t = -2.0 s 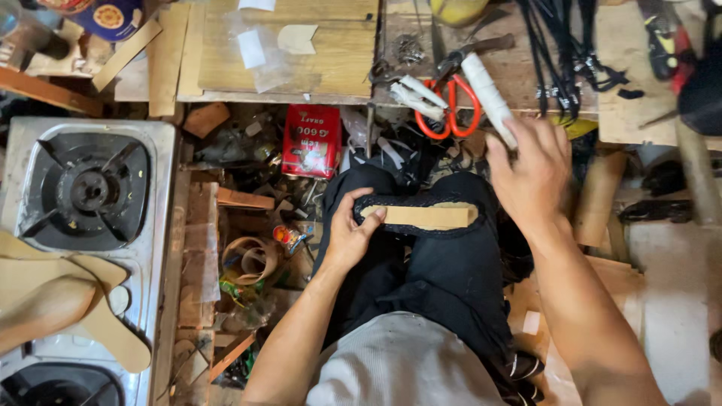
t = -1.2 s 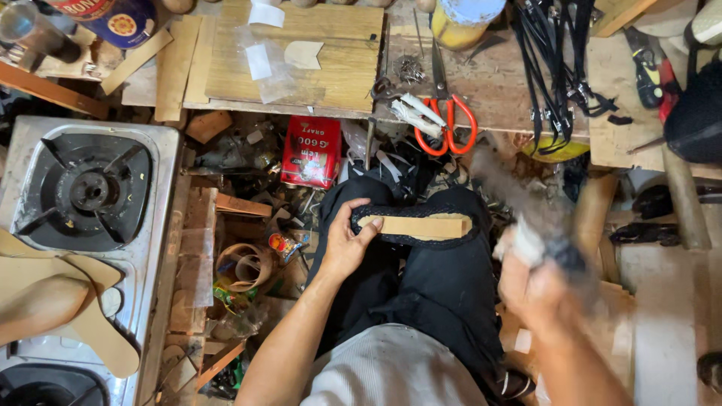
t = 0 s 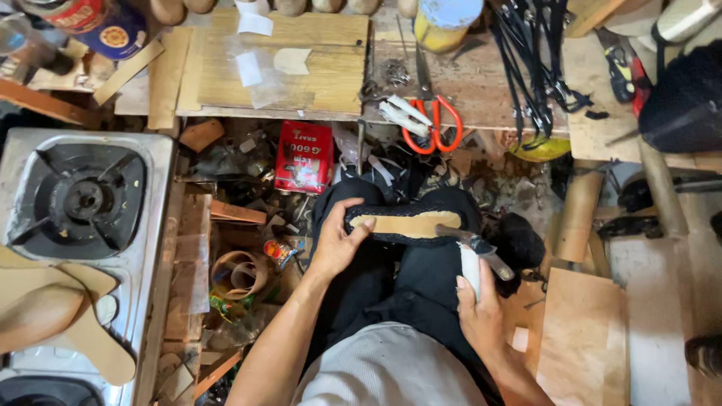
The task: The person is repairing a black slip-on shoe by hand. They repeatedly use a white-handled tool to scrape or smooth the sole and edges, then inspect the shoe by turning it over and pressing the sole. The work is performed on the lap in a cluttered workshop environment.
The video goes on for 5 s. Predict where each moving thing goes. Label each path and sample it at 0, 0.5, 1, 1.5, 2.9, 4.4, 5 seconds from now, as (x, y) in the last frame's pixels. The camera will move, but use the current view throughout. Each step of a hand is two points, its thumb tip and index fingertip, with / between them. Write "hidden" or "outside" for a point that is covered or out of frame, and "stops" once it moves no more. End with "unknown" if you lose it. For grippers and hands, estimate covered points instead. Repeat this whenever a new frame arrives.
white-handled hammer: (470, 263) (405, 251) (404, 253) (399, 245) (480, 109) (489, 124) (489, 124)
black mesh shoe with strap on a last: (406, 223) (409, 225) (411, 224) (416, 223) (411, 225) (378, 237) outside
left hand: (373, 221)/(364, 199) (377, 245)/(357, 203) (374, 243)/(358, 201) (376, 242)/(356, 201) (365, 221)/(359, 205) (317, 187)/(389, 194) (346, 191)/(348, 183)
right hand: (462, 279)/(479, 256) (405, 271)/(408, 257) (400, 270)/(406, 250) (392, 263)/(394, 239) (476, 141)/(487, 104) (372, 297)/(394, 248) (533, 49)/outside

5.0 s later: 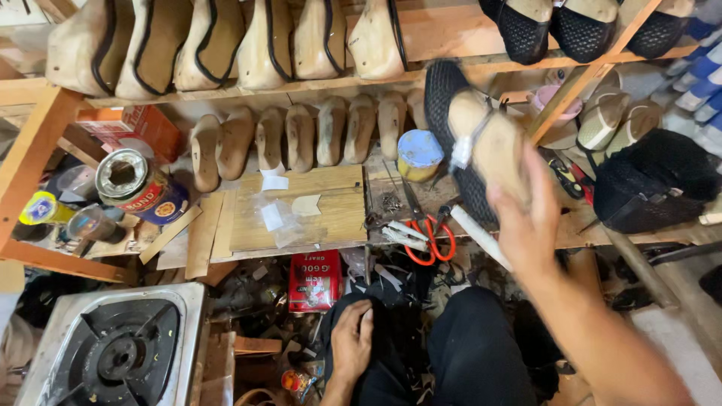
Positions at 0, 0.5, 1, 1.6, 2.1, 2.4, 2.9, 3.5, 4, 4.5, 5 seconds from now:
black mesh shoe with strap on a last: (476, 141) (467, 17) (472, 26) (477, 37) stops
wooden shoe last with insole: (378, 39) (378, 39) (378, 39) (417, 51) (418, 322) (420, 330) (434, 327) (433, 326) (437, 325) stops
left hand: (368, 310)/(368, 303) (364, 302)/(365, 296) (366, 296)/(366, 293) (376, 303)/(376, 299) (355, 318)/(359, 308) (366, 329)/(361, 320) (375, 322)/(370, 311) (381, 313)/(376, 307) (384, 311)/(378, 305) (386, 306)/(381, 301) (389, 307)/(383, 303)
right hand: (492, 194)/(524, 149) (451, 0)/outside (407, 34)/outside (428, 103)/(433, 59) (470, 336)/(456, 308) (471, 339)/(461, 317) (485, 340)/(481, 317) (688, 167)/(697, 158) (700, 157)/outside (696, 142)/(710, 151) (720, 136)/outside

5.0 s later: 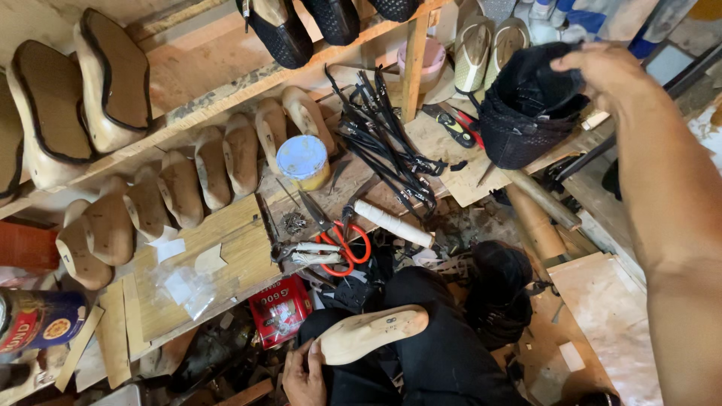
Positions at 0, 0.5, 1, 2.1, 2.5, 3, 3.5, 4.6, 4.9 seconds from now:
wooden shoe last with insole: (370, 333) (370, 335) (340, 357) (340, 357) (355, 354) (350, 352) stops
black mesh shoe upper: (544, 77) (452, 184) (365, 287) (351, 357) (360, 348) stops
small clear plastic piece: hidden hidden hidden hidden hidden hidden hidden (317, 359) (377, 403)
left hand: (315, 338)/(312, 334) (314, 342)/(310, 336) (366, 380)/(336, 325) (318, 382)/(317, 365) (306, 364)/(313, 365) (299, 358)/(305, 365) (204, 342)/(179, 327) (308, 365)/(313, 365) outside

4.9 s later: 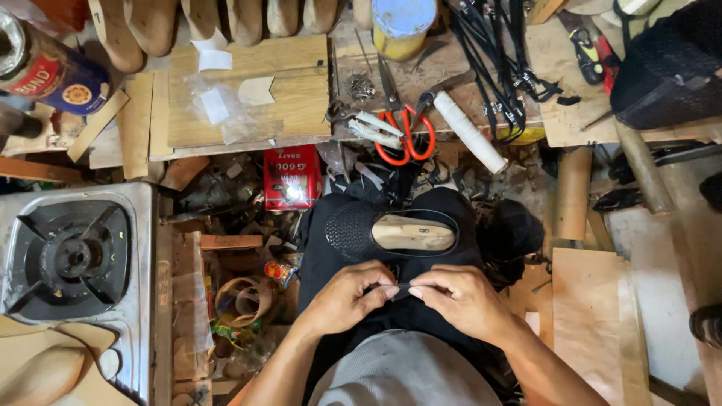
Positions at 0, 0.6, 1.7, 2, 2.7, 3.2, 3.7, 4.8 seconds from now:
black mesh shoe upper: (389, 231) (389, 231) (426, 250) (425, 250) (415, 252) (382, 239) (385, 237) (387, 243)
small clear plastic piece: (402, 290) (420, 280) (473, 245) (474, 245) (471, 241) hidden hidden hidden
left hand: (393, 293)/(391, 289) (362, 274)/(368, 270) (385, 257)/(380, 260) (382, 259)/(379, 263) (368, 264)/(364, 266) (322, 238)/(320, 243) (325, 229)/(323, 233) (330, 236)/(324, 243)
right hand: (415, 291)/(413, 284) (440, 285)/(435, 278) (489, 249)/(492, 252) (488, 246)/(495, 249) (483, 243)/(493, 246) (452, 234)/(461, 227) (450, 245)/(455, 224) (454, 244)/(459, 228)

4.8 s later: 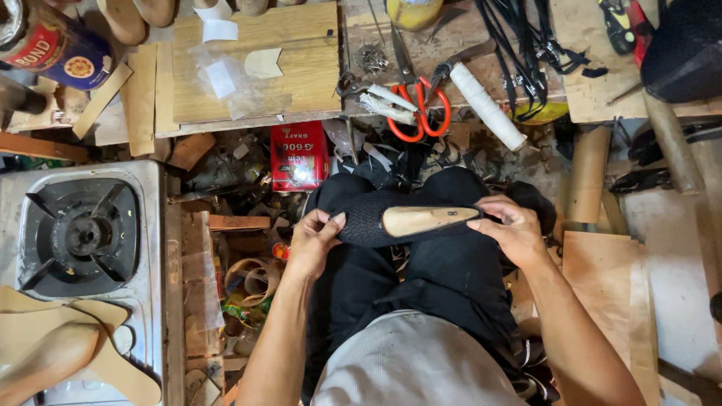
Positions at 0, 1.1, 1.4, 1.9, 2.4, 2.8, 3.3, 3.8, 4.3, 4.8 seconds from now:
wooden shoe last with insole: (408, 221) (417, 243) (419, 259) (421, 257) (417, 256) (410, 260) (410, 266) (418, 272) (430, 241) (431, 256)
black mesh shoe upper: (399, 222) (409, 235) (412, 245) (415, 245) (411, 246) (406, 249) (411, 254) (421, 260) (422, 235) (422, 249)
left hand: (340, 215)/(335, 222) (330, 244)/(322, 249) (330, 250)/(324, 253) (333, 252)/(326, 252) (328, 254)/(323, 258) (321, 255)/(319, 258) (325, 258)/(325, 258) (327, 261)/(326, 260) (334, 251)/(329, 256) (331, 248)/(328, 250)
right hand: (469, 224)/(474, 207) (488, 255)/(488, 228) (492, 275)/(492, 243) (495, 275)/(499, 243) (491, 280)/(497, 240) (483, 284)/(489, 254) (507, 264)/(504, 252) (520, 274)/(520, 264) (558, 244)/(527, 204) (513, 281)/(502, 250)

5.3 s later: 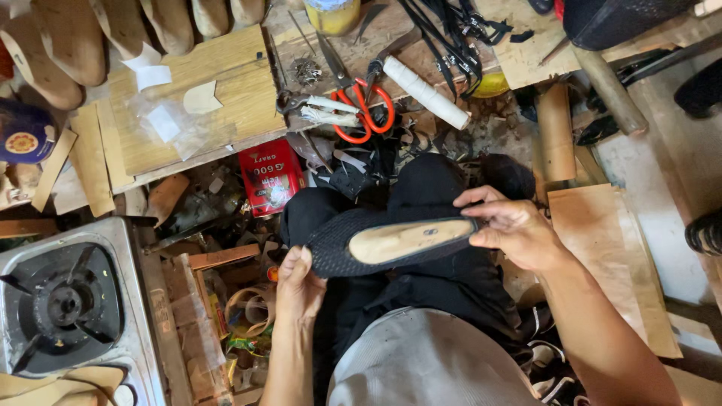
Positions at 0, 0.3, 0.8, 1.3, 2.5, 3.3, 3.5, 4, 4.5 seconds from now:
wooden shoe last with insole: (395, 241) (415, 225) (429, 225) (441, 227) (391, 257) (346, 244) (342, 252) (356, 274) (359, 278)
black mesh shoe upper: (387, 240) (405, 228) (421, 226) (423, 233) (384, 244) (342, 249) (340, 256) (354, 276) (357, 281)
left hand: (304, 253)/(305, 256) (334, 234)/(333, 243) (352, 230)/(351, 238) (371, 246)/(365, 255) (377, 243)/(377, 213) (294, 214)/(299, 207) (293, 223)/(300, 215) (327, 237)/(332, 229) (341, 238)/(346, 228)
right hand: (473, 242)/(466, 215) (482, 216)/(473, 197) (491, 225)/(478, 202) (426, 274)/(431, 259) (386, 257)/(388, 215) (399, 272)/(395, 268) (405, 274)/(395, 277) (397, 302)/(402, 281) (331, 155)/(329, 133)

